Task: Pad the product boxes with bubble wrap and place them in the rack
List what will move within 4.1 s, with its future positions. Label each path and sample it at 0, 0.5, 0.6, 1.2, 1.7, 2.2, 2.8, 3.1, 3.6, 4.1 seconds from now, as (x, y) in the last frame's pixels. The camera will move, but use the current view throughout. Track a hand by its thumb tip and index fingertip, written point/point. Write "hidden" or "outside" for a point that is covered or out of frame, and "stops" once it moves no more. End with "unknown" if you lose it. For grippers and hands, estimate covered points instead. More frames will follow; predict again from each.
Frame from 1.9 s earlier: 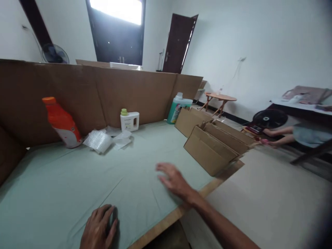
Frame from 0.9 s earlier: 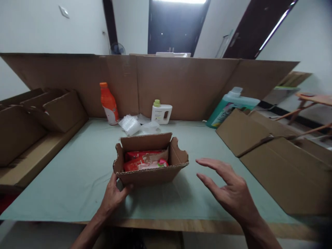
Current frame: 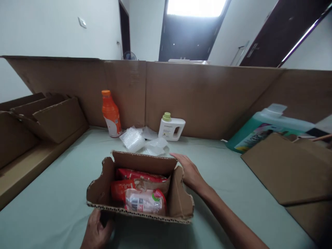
cardboard box with red packets: (141, 190) (144, 190) (139, 189) (135, 190) (143, 191) (145, 159) (142, 155) stops
bubble wrap sheet: (156, 146) (194, 154) (208, 187) (213, 201) (213, 201) (213, 201) (213, 201) (216, 205) outside outside
left hand: (109, 215)/(109, 211) (110, 215)/(112, 209) (110, 216)/(110, 207) (109, 213)/(110, 199) (113, 214)/(111, 215) (125, 175)/(124, 161) (122, 173)/(123, 161) (115, 205)/(113, 185) (116, 237)/(116, 205) (104, 245)/(107, 240)
right hand: (173, 167)/(166, 156) (194, 148)/(192, 150) (214, 169)/(214, 170) (172, 218)/(169, 188) (171, 216)/(167, 210) (164, 182)/(164, 169) (165, 175)/(163, 163) (204, 201)/(200, 193) outside/(167, 237) outside

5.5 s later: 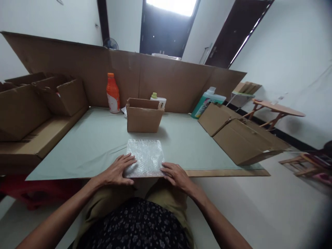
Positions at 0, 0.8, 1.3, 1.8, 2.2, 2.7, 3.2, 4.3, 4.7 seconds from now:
bubble wrap sheet: (145, 158) (150, 151) (148, 151) (152, 138) (141, 145) (140, 146) (140, 148) (140, 149) (136, 149)
left hand: (133, 182)/(137, 160) (134, 153)/(132, 158) (131, 153)/(129, 154) (137, 135)/(137, 135) (125, 163)/(134, 153) (136, 168)/(139, 161) (135, 161)/(136, 161) (134, 154)/(135, 152) (132, 149)/(131, 149)
right hand: (165, 175)/(159, 170) (162, 154)/(163, 148) (158, 151)/(159, 149) (161, 147)/(158, 142) (141, 171)/(137, 159) (146, 165)/(140, 160) (147, 158)/(143, 154) (143, 161)/(140, 154) (141, 153)/(138, 149)

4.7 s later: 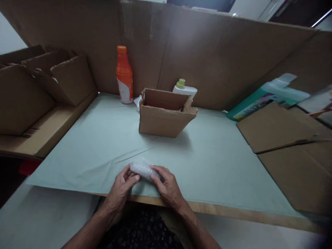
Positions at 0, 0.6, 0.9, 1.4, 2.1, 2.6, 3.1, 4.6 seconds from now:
cardboard box with red packets: (165, 114) (165, 114) (166, 113) (167, 115) (167, 116) (166, 114) (165, 137) (25, 111)
bubble wrap sheet: (144, 171) (171, 164) (195, 147) (171, 108) (159, 117) (164, 113) stops
left hand: (139, 173)/(138, 165) (153, 145)/(150, 125) (151, 120)/(158, 120) (152, 124)/(158, 122) (152, 124)/(158, 122) (143, 125)/(136, 111) (144, 153)/(139, 136) (47, 135)/(9, 132)
right hand: (151, 174)/(147, 167) (175, 166)/(171, 164) (201, 148)/(198, 144) (177, 105)/(174, 105) (164, 116)/(157, 120) (206, 122)/(205, 120) (178, 149)/(176, 147) (64, 110)/(67, 97)

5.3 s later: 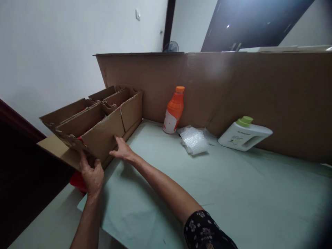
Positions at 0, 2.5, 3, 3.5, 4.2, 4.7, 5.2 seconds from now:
cardboard box with red packets: (94, 136) (121, 141) stops
cardboard box with white and purple packs: hidden (251, 218) (242, 198) (245, 202) (250, 210) stops
long bubble wrap sheet: (201, 143) (201, 143) (201, 143) (226, 148) outside outside outside
small bubble wrap piece: hidden hidden hidden (227, 151) outside hidden outside
left hand: (98, 159)/(84, 149) (206, 225)/(197, 201) (196, 208)/(186, 191) unknown
right hand: (108, 154)/(113, 136) outside/(273, 245) (265, 181)/(255, 180) (242, 151)/(236, 151) outside outside outside

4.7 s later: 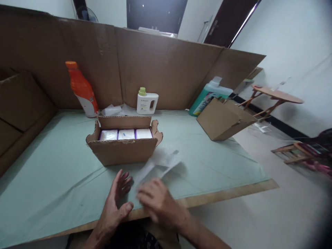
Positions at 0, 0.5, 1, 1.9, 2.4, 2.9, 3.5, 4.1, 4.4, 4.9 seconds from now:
cardboard box with white and purple packs: (125, 142) (125, 142) (125, 142) (128, 132) (128, 133) (127, 133) (127, 124) (120, 125) stops
long bubble wrap sheet: (153, 169) (150, 194) (135, 189) (135, 189) (126, 188) (131, 189) (131, 189) (133, 189) (141, 172) (122, 173)
small bubble wrap piece: (171, 163) (160, 161) (159, 120) stops
left hand: (131, 197)/(121, 172) (125, 195)/(124, 175) (98, 185)/(90, 172) (108, 151)/(103, 139) (105, 203)/(107, 181) (110, 150)/(102, 134) (115, 137)/(107, 122) (90, 187)/(89, 185) (104, 176)/(105, 159) (117, 167)/(123, 163)
right hand: (148, 200)/(139, 198) (162, 176)/(160, 167) (165, 154)/(164, 144) (146, 146)/(147, 139) (141, 193)/(137, 179) (146, 147)/(148, 137) (143, 132)/(144, 127) (165, 182)/(168, 184) (173, 163)/(175, 159) (133, 171)/(132, 160)

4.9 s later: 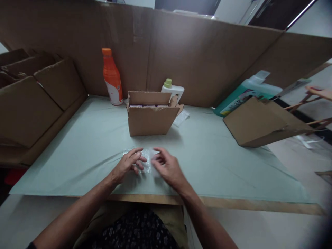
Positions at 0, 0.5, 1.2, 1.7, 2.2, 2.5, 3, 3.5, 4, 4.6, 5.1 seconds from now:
cardboard box with white and purple packs: (153, 115) (153, 115) (153, 115) (153, 115) (153, 115) (153, 115) (153, 115) (153, 115) (153, 115) (138, 121) (128, 119)
long bubble wrap sheet: (144, 160) (142, 161) (145, 162) (146, 163) (146, 167) (154, 102) (158, 108) (157, 106) (154, 105) stops
left hand: (141, 154)/(144, 152) (130, 157)/(129, 143) (139, 172)/(140, 154) (134, 162)/(136, 145) (132, 159)/(133, 154) (134, 95)/(133, 95) (147, 109)/(147, 110) (149, 104)/(151, 108) (130, 109)/(127, 101) (125, 141)/(114, 130) (117, 142)/(104, 132)
right hand: (156, 160)/(155, 150) (153, 166)/(149, 162) (150, 168)/(151, 154) (157, 158)/(157, 159) (166, 157)/(163, 143) (178, 101)/(175, 100) (169, 110)/(166, 111) (166, 102)/(162, 106) (185, 107)/(184, 104) (159, 134)/(161, 126) (144, 127)/(146, 118)

